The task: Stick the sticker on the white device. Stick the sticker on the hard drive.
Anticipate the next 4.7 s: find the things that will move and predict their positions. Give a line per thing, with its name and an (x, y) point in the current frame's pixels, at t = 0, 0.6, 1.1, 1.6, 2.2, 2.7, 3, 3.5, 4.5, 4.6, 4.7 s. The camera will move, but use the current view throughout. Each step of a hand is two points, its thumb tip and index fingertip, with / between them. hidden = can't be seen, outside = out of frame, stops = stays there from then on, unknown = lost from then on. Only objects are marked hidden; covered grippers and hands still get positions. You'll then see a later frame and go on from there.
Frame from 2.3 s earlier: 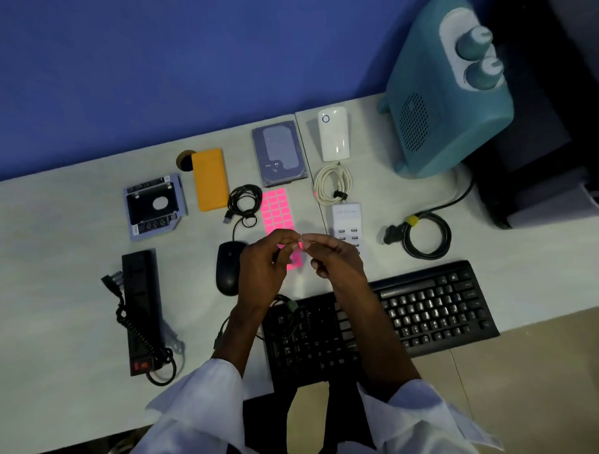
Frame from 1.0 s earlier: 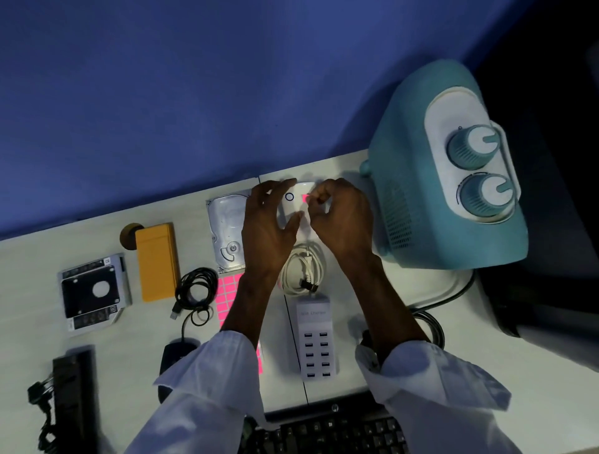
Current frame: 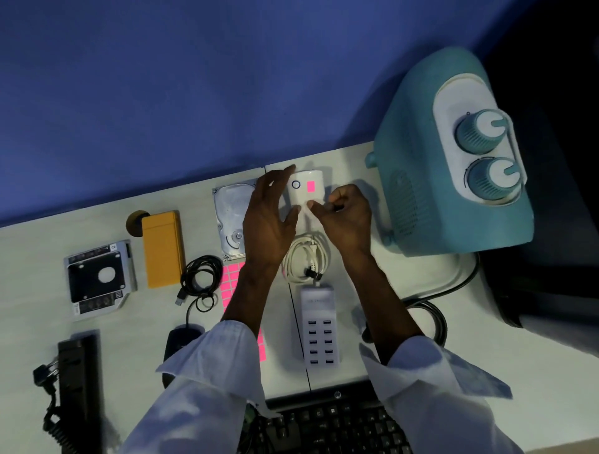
sheet of pink stickers: (234, 290) (234, 290) (234, 290) (246, 308) (243, 313) (237, 313) stops
small pink sticker: hidden hidden (237, 376) (235, 374) (232, 381) (229, 388) (231, 373) (229, 336) (240, 202) stops
left hand: (300, 200)/(288, 171) (232, 365)/(235, 353) (239, 386)/(232, 375) (244, 372)/(233, 376) (237, 370)/(232, 375) (229, 385)/(225, 392) (232, 383)/(225, 379) (231, 337)/(220, 329) (235, 198)/(231, 194) stops
right hand: (309, 203)/(329, 203) (257, 363)/(256, 359) (259, 397)/(267, 372) (255, 386)/(264, 363) (258, 381)/(264, 373) (255, 382)/(273, 363) (238, 375)/(236, 377) (240, 332)/(235, 337) (242, 206)/(247, 209) (242, 204)/(249, 207) (242, 200)/(252, 205)

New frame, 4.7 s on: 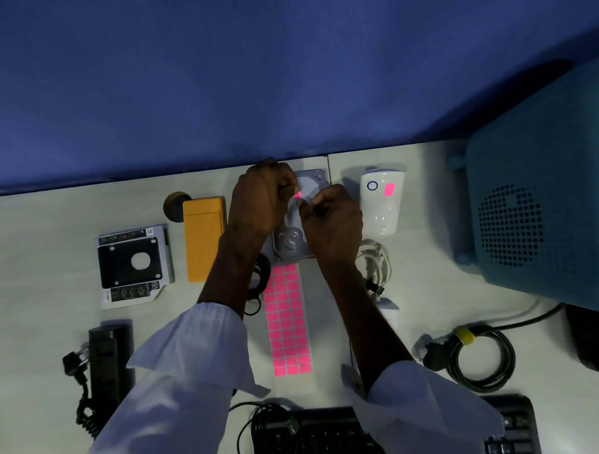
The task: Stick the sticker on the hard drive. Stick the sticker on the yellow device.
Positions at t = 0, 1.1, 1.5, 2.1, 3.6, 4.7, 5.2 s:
small pink sticker: hidden hidden hidden hidden (269, 355) (208, 255) (193, 264)
yellow power bank: (203, 239) (203, 239) (203, 239) (203, 239) (203, 239) (177, 258) (204, 272)
left hand: (291, 189)/(286, 182) (292, 326)/(295, 315) (285, 385)/(279, 363) (277, 388)/(277, 367) (265, 359)/(264, 356) (149, 252)/(184, 230) (172, 269)/(203, 253)
right hand: (304, 195)/(316, 202) (313, 311)/(315, 299) (318, 390)/(318, 368) (290, 398)/(311, 369) (274, 358)/(270, 356) (211, 261)/(215, 250) (190, 265)/(204, 258)

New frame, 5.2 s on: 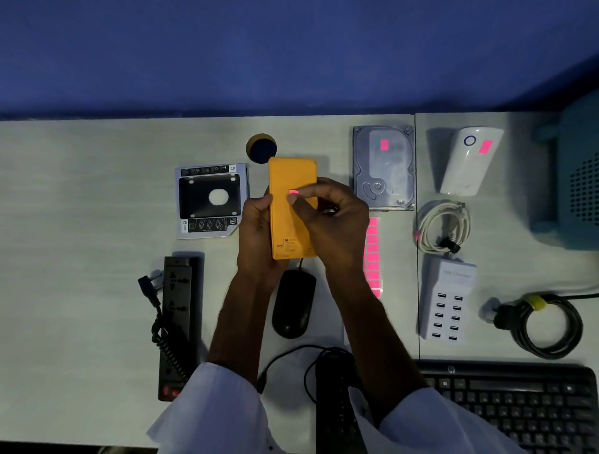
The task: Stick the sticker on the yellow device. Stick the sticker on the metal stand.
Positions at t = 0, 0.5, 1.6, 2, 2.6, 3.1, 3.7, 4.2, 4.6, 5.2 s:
sheet of pink stickers: (372, 257) (372, 257) (372, 257) (372, 257) (372, 257) (379, 300) (374, 286) (362, 276) (363, 270) (363, 270)
small pink sticker: (294, 193) (319, 189) hidden hidden hidden hidden hidden hidden hidden hidden
small pink sticker: hidden hidden hidden hidden hidden hidden hidden (360, 333) (353, 330) (281, 282)
yellow power bank: (293, 208) (292, 213) (283, 175) (295, 173) (290, 182) stops
left hand: (268, 198)/(294, 190) (266, 201)/(289, 195) (283, 183)/(272, 161) (310, 182)/(284, 153) (344, 292)/(336, 270) (366, 343)/(353, 317) (359, 340)/(359, 329) (356, 331)/(357, 328) (339, 331)/(341, 326) (262, 269)/(241, 252)
right hand: (292, 193)/(303, 189) (306, 188)/(323, 186) (310, 227)/(336, 201) (337, 241)/(354, 219) (390, 307)/(398, 282) (384, 357)/(399, 331) (368, 337)/(365, 338) (379, 337)/(376, 329) (357, 319)/(356, 330) (284, 280)/(285, 276)

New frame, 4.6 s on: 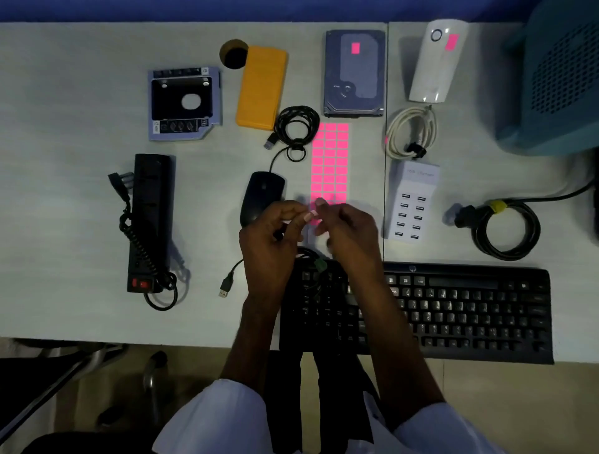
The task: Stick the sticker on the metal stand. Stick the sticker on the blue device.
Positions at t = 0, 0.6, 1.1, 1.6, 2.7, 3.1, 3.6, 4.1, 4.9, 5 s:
small pink sticker: (314, 213) (245, 169) (227, 110) (189, 91) (186, 63) hidden hidden hidden hidden hidden
metal drive caddy: (184, 103) (184, 103) (185, 95) (195, 120) (200, 99) (195, 104) (195, 113) stops
left hand: (300, 214)/(302, 209) (226, 153)/(207, 140) (222, 102)/(164, 70) (172, 124)/(205, 89) (168, 76)/(212, 80) (234, 107)/(181, 82) (258, 135)/(243, 114) (317, 235)/(302, 212) (310, 222)/(313, 213) (312, 216)/(312, 210)
right hand: (318, 202)/(317, 216) (248, 167)/(250, 164) (232, 112)/(235, 110) (197, 91)/(199, 84) (214, 108)/(241, 95) (271, 135)/(290, 121) (346, 184)/(356, 164) (348, 239)/(358, 214) (324, 226)/(321, 221) (325, 227)/(321, 221)

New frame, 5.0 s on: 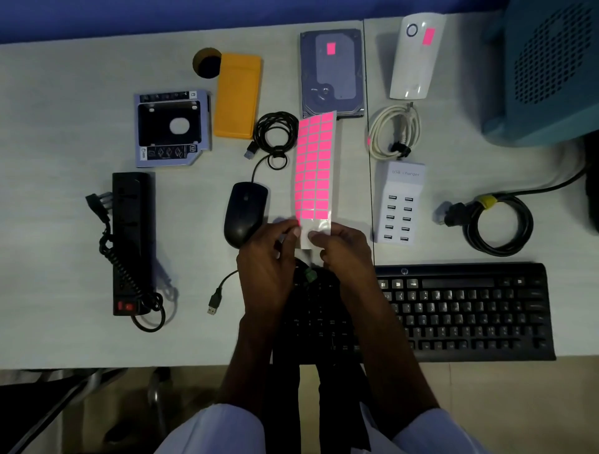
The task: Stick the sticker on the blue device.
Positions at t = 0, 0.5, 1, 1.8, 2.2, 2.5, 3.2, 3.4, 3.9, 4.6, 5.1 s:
sheet of pink stickers: (314, 176) (315, 177) (353, 180) stops
small pink sticker: (299, 223) (295, 222) (328, 209) (558, 201) outside outside outside outside outside hidden hidden
blue fan heater: (550, 66) (550, 66) (550, 66) (550, 66) outside (508, 23) (428, 72) (419, 82) (428, 94) (488, 60) (536, 32)
left hand: (297, 226)/(297, 220) (293, 222)/(292, 220) (315, 205)/(322, 202) outside/(598, 86) outside outside (462, 63)/(459, 66) (432, 92)/(440, 92) (449, 102)/(478, 94) (587, 55)/(511, 30) outside
right hand: (312, 236)/(307, 230) (312, 237)/(308, 239) (337, 207)/(324, 219) (573, 202)/(561, 198) outside outside outside outside outside outside outside/(562, 129)

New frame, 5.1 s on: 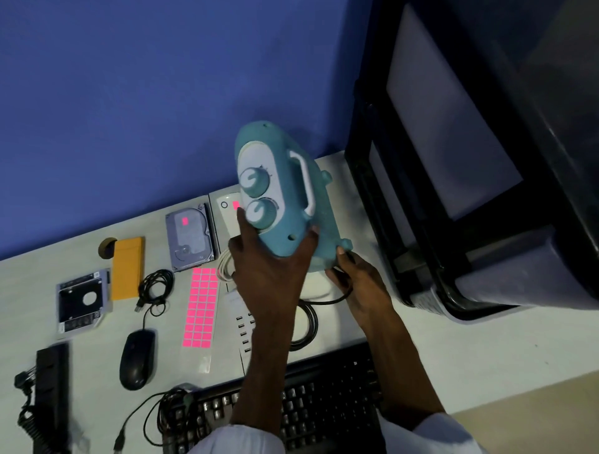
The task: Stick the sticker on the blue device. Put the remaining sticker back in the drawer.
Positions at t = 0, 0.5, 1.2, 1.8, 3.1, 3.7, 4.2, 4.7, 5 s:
sheet of pink stickers: (201, 312) (201, 312) (201, 312) (174, 315) (140, 335) (277, 355) outside outside outside
blue fan heater: (285, 197) (321, 184) (319, 196) stops
translucent plastic drawer: (463, 309) (463, 309) (463, 309) (463, 309) (463, 309) (463, 309) (463, 309) (542, 288) (569, 294)
left hand: (316, 227)/(247, 204) (360, 239)/(290, 196) (327, 343)/(312, 306) (213, 332)/(183, 323) (192, 331)/(177, 312) (291, 317)/(291, 312) (432, 396)/(447, 384) (504, 395)/(517, 369) (492, 387)/(503, 355)
right hand: (336, 250)/(329, 247) (355, 249)/(358, 247) (357, 289)/(365, 274) (221, 328)/(230, 300) (199, 322)/(201, 319) (334, 324)/(328, 320) (479, 352)/(469, 338) (531, 320)/(521, 317) (544, 339)/(526, 333)

